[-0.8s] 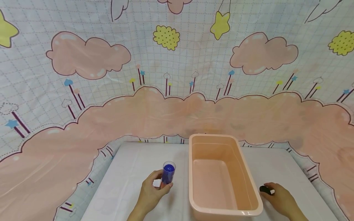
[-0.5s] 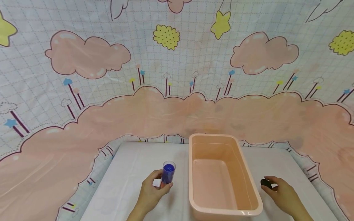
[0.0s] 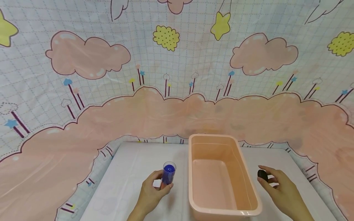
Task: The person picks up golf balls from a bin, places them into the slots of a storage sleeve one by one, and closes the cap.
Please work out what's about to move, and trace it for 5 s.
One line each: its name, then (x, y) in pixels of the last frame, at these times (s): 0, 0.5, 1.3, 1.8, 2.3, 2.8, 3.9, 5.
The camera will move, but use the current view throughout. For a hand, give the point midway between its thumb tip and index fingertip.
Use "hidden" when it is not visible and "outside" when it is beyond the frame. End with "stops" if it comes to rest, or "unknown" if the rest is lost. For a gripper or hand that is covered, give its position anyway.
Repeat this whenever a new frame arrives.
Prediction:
clear storage sleeve with colored golf balls: (168, 175) (170, 176) (173, 180) (174, 184) (175, 183) (177, 182) (166, 181) (154, 185)
round black cap: (263, 176) (241, 173) (198, 174) (183, 173) (181, 170) (182, 171) (169, 170) (152, 175)
left hand: (168, 178) (169, 179) (173, 183) (176, 186) (178, 184) (179, 184) (166, 178) (153, 183)
right hand: (253, 172) (232, 170) (194, 176) (181, 177) (176, 174) (177, 174) (162, 171) (147, 179)

